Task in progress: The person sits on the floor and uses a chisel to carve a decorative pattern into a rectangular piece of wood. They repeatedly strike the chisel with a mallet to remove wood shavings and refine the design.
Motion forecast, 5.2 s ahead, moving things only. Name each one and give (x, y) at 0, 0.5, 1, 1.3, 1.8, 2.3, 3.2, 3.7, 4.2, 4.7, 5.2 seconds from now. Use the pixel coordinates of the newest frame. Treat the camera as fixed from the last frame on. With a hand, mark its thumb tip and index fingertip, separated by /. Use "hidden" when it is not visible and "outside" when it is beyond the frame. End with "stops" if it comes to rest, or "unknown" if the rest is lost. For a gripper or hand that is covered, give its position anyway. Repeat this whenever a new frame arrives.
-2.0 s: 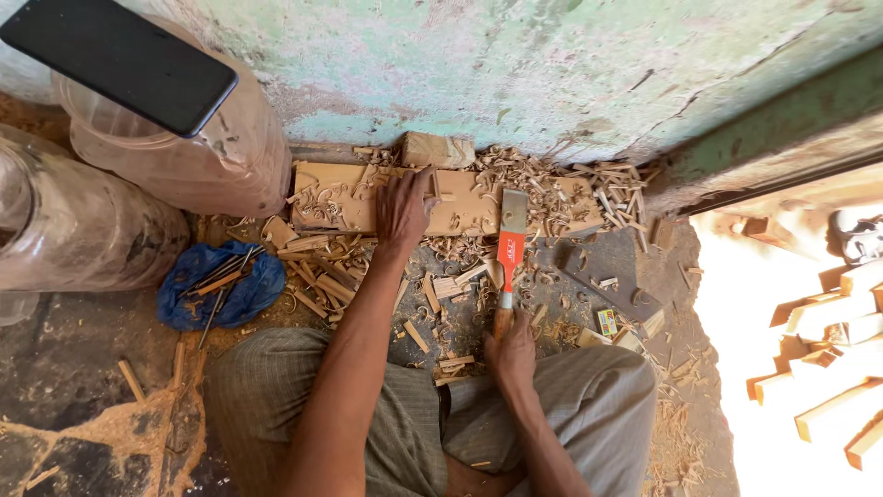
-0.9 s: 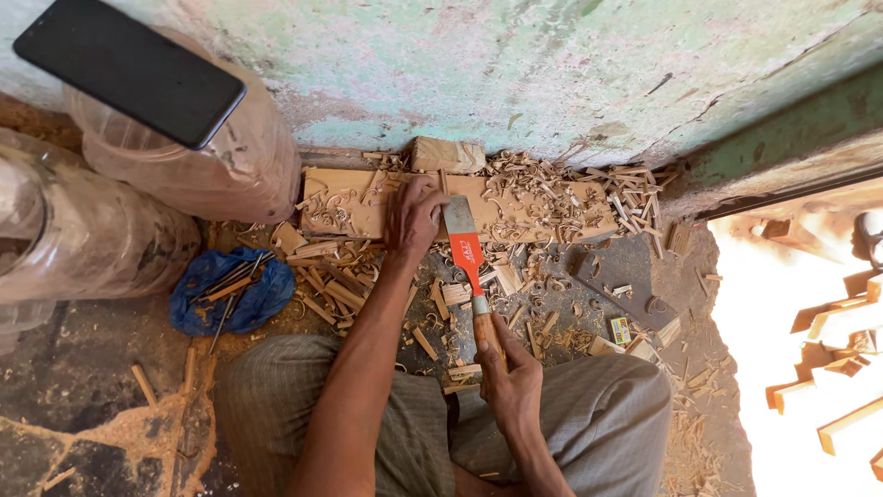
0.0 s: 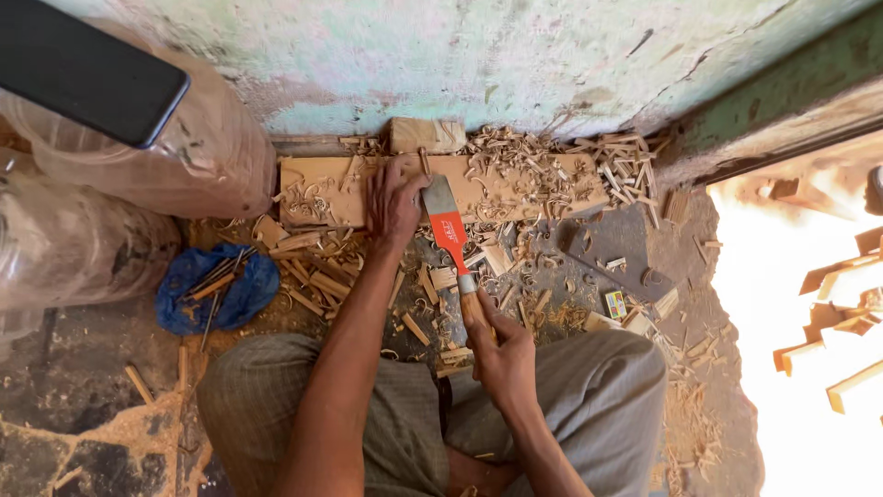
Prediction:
wide orange chisel with wooden handle: (458, 258) (449, 231) (487, 250) (490, 248) (452, 251) (448, 229) (467, 248) (452, 254) (452, 251) (439, 224) (469, 251)
small thin wooden strip: (425, 164) (424, 153) (423, 159) (422, 158) (423, 160) (428, 155) (423, 159) (423, 164) (408, 153) stops
left hand: (413, 184)/(426, 178) (412, 175)/(423, 158) (430, 183)/(422, 161) (424, 184)/(421, 163) (415, 180)/(420, 175) (428, 202)/(425, 168) (420, 183)/(411, 155) (416, 182)/(423, 181) (400, 172)/(406, 164) (404, 184)/(410, 150) (410, 144)/(414, 141)
right hand: (470, 318)/(479, 291) (459, 286)/(466, 260) (479, 310)/(501, 279) (480, 316)/(504, 285) (466, 314)/(473, 289) (463, 298)/(464, 281) (475, 310)/(484, 284) (463, 310)/(469, 290) (447, 285)/(452, 267) (449, 272)/(453, 253) (446, 306)/(464, 279)

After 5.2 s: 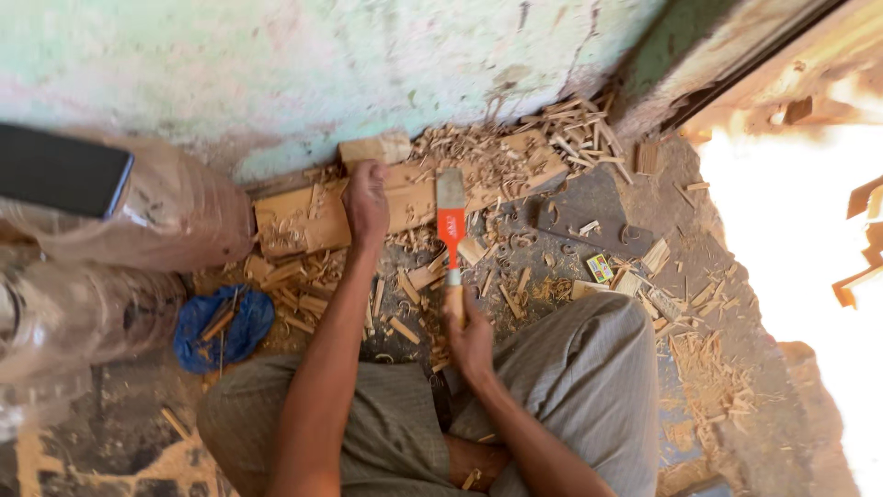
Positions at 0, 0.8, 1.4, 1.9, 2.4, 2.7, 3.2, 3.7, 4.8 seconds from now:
wide orange chisel with wooden handle: (453, 251) (435, 229) (449, 233) (460, 232) (467, 254) stops
left hand: (379, 166)/(384, 163) (505, 140)/(509, 132) (386, 329)/(373, 333) (424, 366)/(408, 359) (302, 216)/(305, 234) (323, 222)/(315, 241) (314, 225)/(300, 218) (320, 231)/(299, 215) (337, 239)/(320, 213)
right hand: (451, 310)/(465, 281) (420, 303)/(435, 274) (442, 278)/(454, 267) (469, 275)/(481, 255) (448, 289)/(446, 277) (373, 287)/(368, 272) (390, 288)/(390, 285) (372, 304)/(371, 298) (365, 280)/(362, 278)

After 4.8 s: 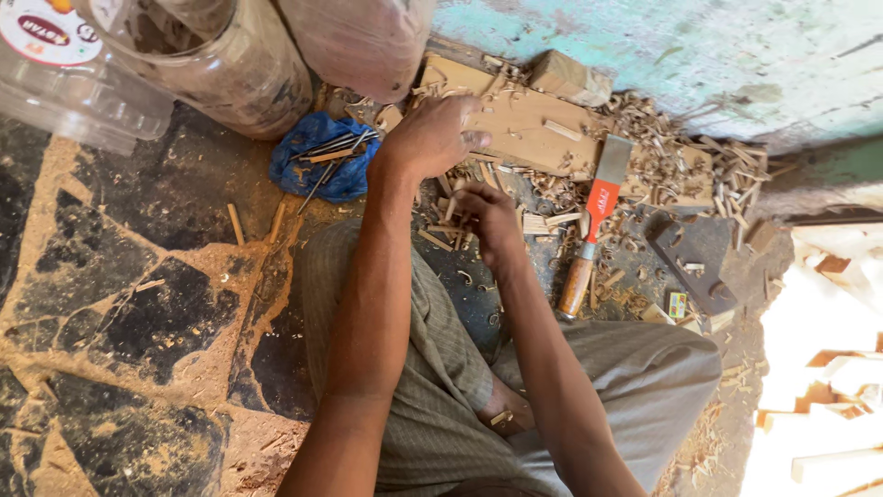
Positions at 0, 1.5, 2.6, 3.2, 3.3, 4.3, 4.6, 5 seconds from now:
wide orange chisel with wooden handle: (593, 228) (574, 223) (588, 240) (560, 209) (563, 213) (560, 205) (568, 195) (559, 187)
small thin wooden strip: (450, 208) (530, 105) (542, 118) (546, 115) (544, 118) (539, 112) stops
left hand: (487, 140)/(477, 104) (515, 121)/(529, 115) (536, 140)/(528, 94) (518, 122)/(525, 79) (514, 127)/(523, 81) (507, 121)/(514, 70) (510, 106)/(509, 57) (517, 124)/(515, 62)
right hand: (458, 193)/(454, 189) (559, 247)/(571, 235) (560, 299)/(583, 283) (550, 273)/(560, 254) (553, 279)/(561, 261) (548, 270)/(553, 252) (556, 253)/(559, 237) (544, 244)/(546, 225)

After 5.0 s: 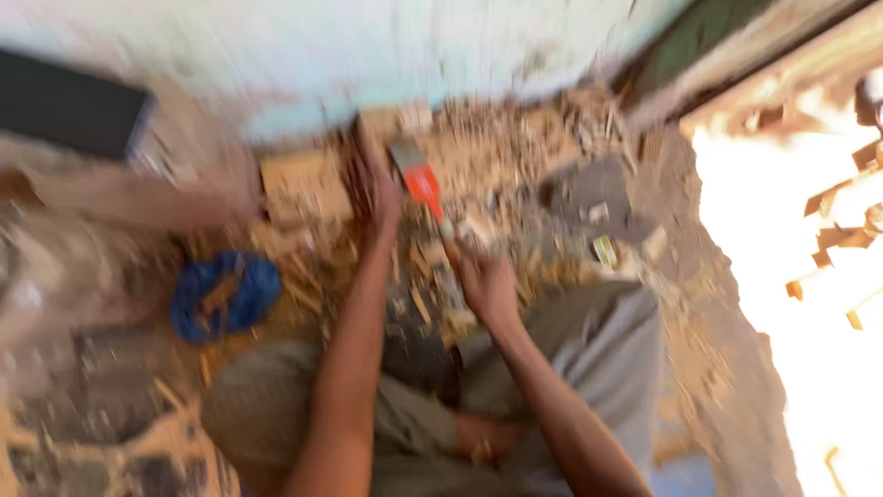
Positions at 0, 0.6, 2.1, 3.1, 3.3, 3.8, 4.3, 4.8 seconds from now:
wide orange chisel with wooden handle: (436, 210) (447, 225) (464, 214) (445, 203) (483, 210) (443, 222) (435, 214) (444, 230)
left hand: (394, 163)/(357, 118) (396, 170)/(365, 129) (405, 169)/(386, 139) (398, 165)/(397, 139) (408, 169)/(405, 152) (399, 170)/(392, 149) (401, 173)/(407, 160) (406, 173)/(406, 167)
right hand: (460, 260)/(457, 240) (471, 273)/(469, 258) (486, 275)/(491, 253) (467, 249)/(467, 227) (495, 266)/(501, 243) (469, 277)/(469, 257) (449, 254)/(455, 242) (464, 292)/(469, 262)

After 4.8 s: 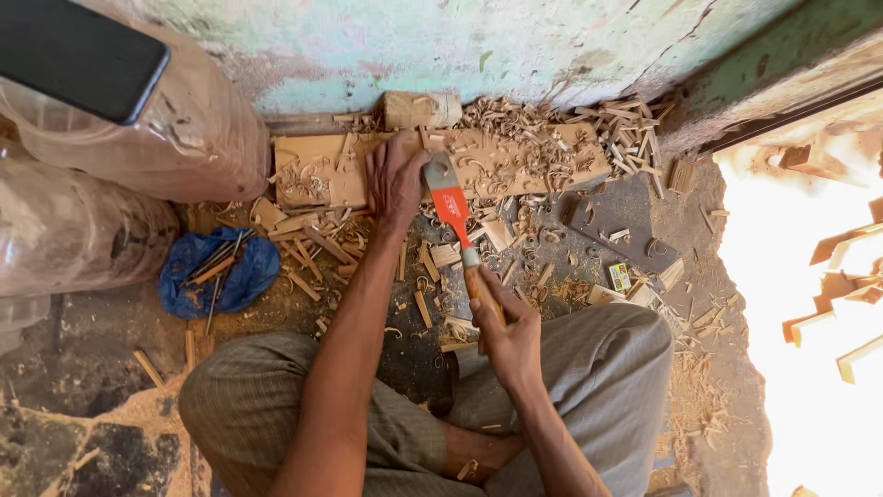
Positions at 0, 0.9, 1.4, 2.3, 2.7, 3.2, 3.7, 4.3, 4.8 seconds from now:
wide orange chisel with wooden handle: (461, 233) (451, 229) (450, 228) (444, 205) (503, 229) (472, 220) (455, 230) (499, 225) (494, 241)
left hand: (425, 166)/(426, 161) (422, 161)/(426, 159) (425, 157)/(422, 155) (420, 170)/(419, 141) (425, 159)/(421, 142) (419, 160)/(406, 134) (415, 163)/(424, 159) (391, 146)/(360, 113) (613, 222)/(617, 226)
right hand: (473, 300)/(482, 269) (465, 289)/(467, 271) (461, 271)/(466, 258) (461, 256)/(462, 237) (492, 297)/(519, 257) (489, 287)/(496, 263) (480, 290)/(479, 270) (535, 288)/(534, 267) (516, 300)/(514, 281)

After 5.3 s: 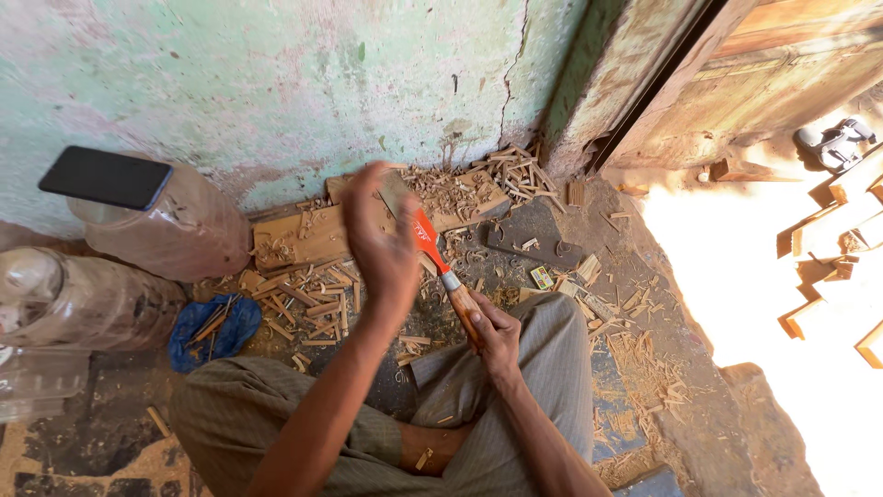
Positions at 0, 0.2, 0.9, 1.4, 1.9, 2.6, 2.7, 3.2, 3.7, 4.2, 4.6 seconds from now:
wide orange chisel with wooden handle: (436, 258) (436, 256) (431, 259) (465, 259) (462, 271) (462, 271) (459, 271) (451, 273) (410, 269) (405, 265) (402, 261)
small thin wooden strip: hidden (379, 157) (325, 166) (359, 215) (364, 217) (370, 220) (371, 219) (376, 218) (380, 213) stops
left hand: (413, 194)/(386, 166) (367, 172)/(358, 166) (308, 170)/(316, 174) (345, 221)/(346, 213) (368, 229)/(366, 221) (375, 231)/(364, 217) (376, 232)/(362, 215) (382, 231)/(358, 209) (366, 230)/(344, 202) stops
right hand: (473, 313)/(470, 292) (478, 311)/(471, 291) (474, 310)/(470, 291) (494, 303)/(491, 292) (494, 314)/(492, 303) (492, 316)/(494, 303) (490, 318)/(492, 304) (481, 321)/(485, 304) (437, 314)/(443, 298) (418, 298)/(424, 287) (425, 295)/(429, 280)

